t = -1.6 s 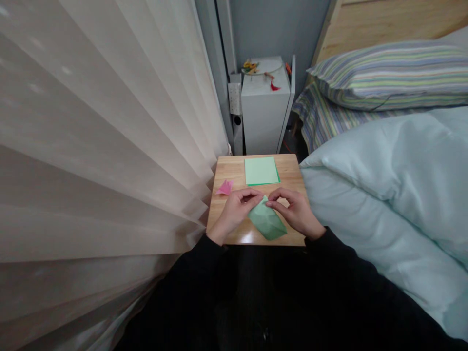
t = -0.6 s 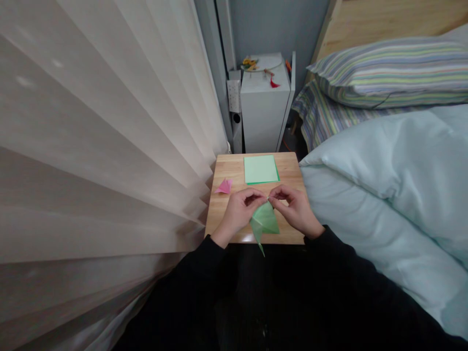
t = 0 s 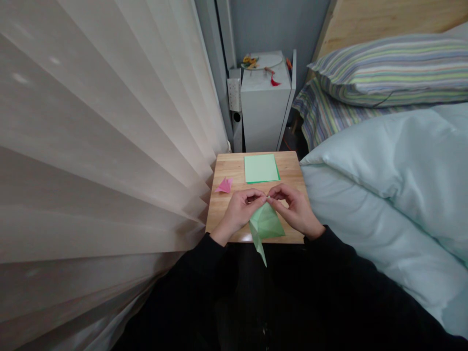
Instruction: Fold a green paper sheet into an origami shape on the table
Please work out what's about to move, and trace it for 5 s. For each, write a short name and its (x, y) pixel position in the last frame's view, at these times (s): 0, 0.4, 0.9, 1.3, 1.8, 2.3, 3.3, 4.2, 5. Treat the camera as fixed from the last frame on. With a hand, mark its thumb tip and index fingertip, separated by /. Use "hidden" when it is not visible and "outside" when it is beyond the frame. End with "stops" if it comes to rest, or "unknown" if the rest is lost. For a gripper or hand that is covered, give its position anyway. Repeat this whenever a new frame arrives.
left hand: (269, 198)/(268, 202) (269, 201)/(266, 200) (269, 201)/(267, 203) (267, 199)/(266, 203) (268, 199)/(267, 202) (270, 199)/(267, 202) (268, 196)/(258, 197) stops
right hand: (267, 199)/(268, 200) (268, 195)/(271, 198) (269, 197)/(269, 199) (269, 195)/(269, 200) (267, 196)/(269, 200) (269, 195)/(270, 202) (268, 198)/(271, 201) (269, 195)/(275, 190) (272, 190)/(281, 185)

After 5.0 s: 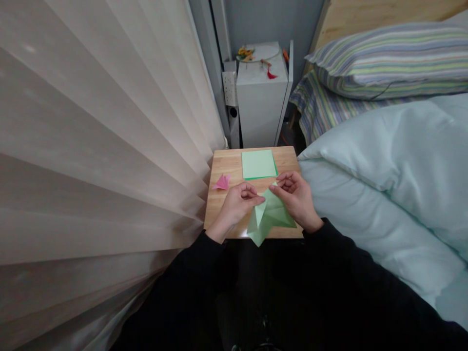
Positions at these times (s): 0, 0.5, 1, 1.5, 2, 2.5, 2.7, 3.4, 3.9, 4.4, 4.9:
creased light green origami paper: (268, 214) (269, 218) (270, 218) (268, 219) (267, 219) (265, 217) (264, 216) (269, 212) (278, 216) (271, 214) (267, 215)
left hand: (268, 199)/(257, 195) (267, 199)/(257, 196) (269, 202)/(262, 198) (269, 202)/(262, 198) (267, 202)/(263, 199) (263, 196)/(261, 196) (265, 197)/(263, 198) (261, 192)/(265, 192) (268, 194)/(268, 198) (261, 205)/(262, 195) (246, 199)/(248, 198)
right hand: (269, 186)/(279, 181) (269, 186)/(279, 180) (268, 188)/(276, 182) (263, 195)/(271, 186) (262, 194)/(271, 191) (259, 191)/(265, 183) (262, 189)/(268, 185) (276, 180)/(282, 176) (276, 182)/(283, 176) (275, 184)/(282, 174) (276, 207)/(273, 195)

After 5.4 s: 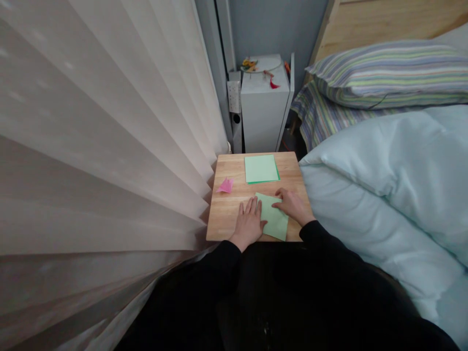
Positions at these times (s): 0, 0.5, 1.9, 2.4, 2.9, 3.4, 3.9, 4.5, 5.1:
left hand: (265, 220)/(262, 203) (263, 209)/(256, 192) (260, 205)/(259, 193) (259, 205)/(257, 191) (259, 205)/(257, 191) (258, 203)/(256, 189) (256, 202)/(255, 190) (255, 203)/(259, 192) (257, 203)/(259, 192)
right hand: (274, 205)/(276, 195) (278, 203)/(275, 202) (270, 214)/(258, 206) (270, 214)/(258, 206) (271, 214)/(257, 206) (271, 214)/(257, 207) (272, 215)/(259, 203) (269, 216)/(259, 204) (265, 212)/(258, 199)

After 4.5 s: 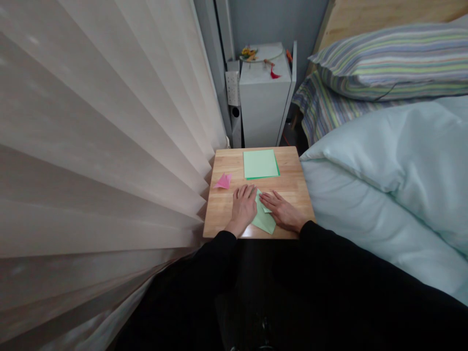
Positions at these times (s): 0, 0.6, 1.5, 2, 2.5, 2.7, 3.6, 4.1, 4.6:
creased light green origami paper: (262, 213) (262, 213) (261, 212) (262, 214) (262, 214) (261, 214) (267, 201) (276, 212) (279, 220)
left hand: (254, 200)/(258, 189) (256, 200)/(258, 189) (253, 200)/(255, 186) (258, 200)/(257, 187) (258, 199)/(256, 185) (256, 198)/(255, 184) (265, 187)/(262, 186) (267, 194)/(265, 196) (267, 195)/(264, 198)
right hand: (269, 213)/(258, 200) (264, 209)/(257, 195) (264, 209)/(257, 195) (263, 210)/(256, 194) (263, 209)/(256, 195) (263, 209)/(256, 195) (268, 193)/(261, 192) (275, 196)/(272, 200) (276, 201)/(271, 205)

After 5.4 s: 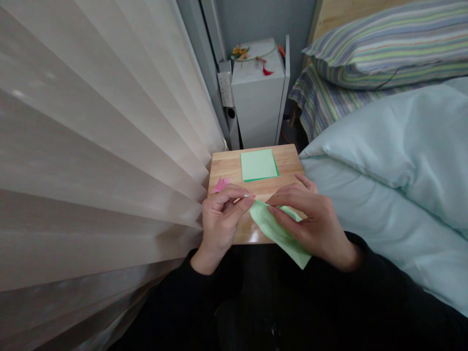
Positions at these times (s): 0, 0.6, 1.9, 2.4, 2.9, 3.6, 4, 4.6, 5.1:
creased light green origami paper: (276, 227) (276, 229) (269, 226) (267, 223) (269, 220) (271, 224) (272, 235) (266, 219) (267, 230)
right hand: (271, 209)/(269, 214) (269, 211)/(268, 218) (267, 212)/(268, 218) (269, 211)/(269, 217) (267, 211)/(269, 216) (269, 209)/(270, 215) (270, 203)/(262, 205) (266, 210)/(271, 210) (263, 206)/(265, 211)

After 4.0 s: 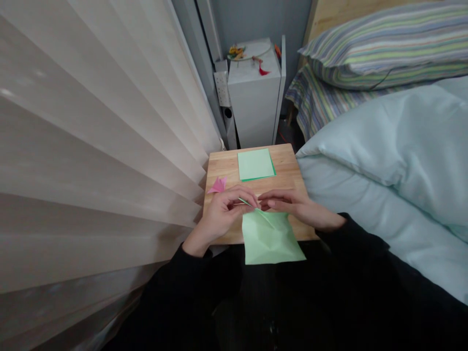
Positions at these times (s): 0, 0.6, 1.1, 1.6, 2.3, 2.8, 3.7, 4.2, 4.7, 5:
creased light green origami paper: (269, 234) (264, 218) (265, 229) (263, 235) (262, 231) (261, 227) (262, 231) (261, 231) (261, 231) (260, 227)
left hand: (257, 206)/(256, 210) (256, 197)/(247, 202) (261, 200)/(252, 209) (262, 199)/(254, 209) (261, 202)/(255, 209) (258, 200)/(251, 204) (259, 201)/(254, 206) (254, 195)/(248, 201) (251, 191)/(248, 198) (247, 190)/(245, 197)
right hand: (266, 202)/(259, 204) (263, 210)/(268, 209) (260, 205)/(262, 210) (258, 206)/(263, 211) (259, 207)/(263, 214) (259, 204)/(263, 206) (258, 206)/(262, 211) stops

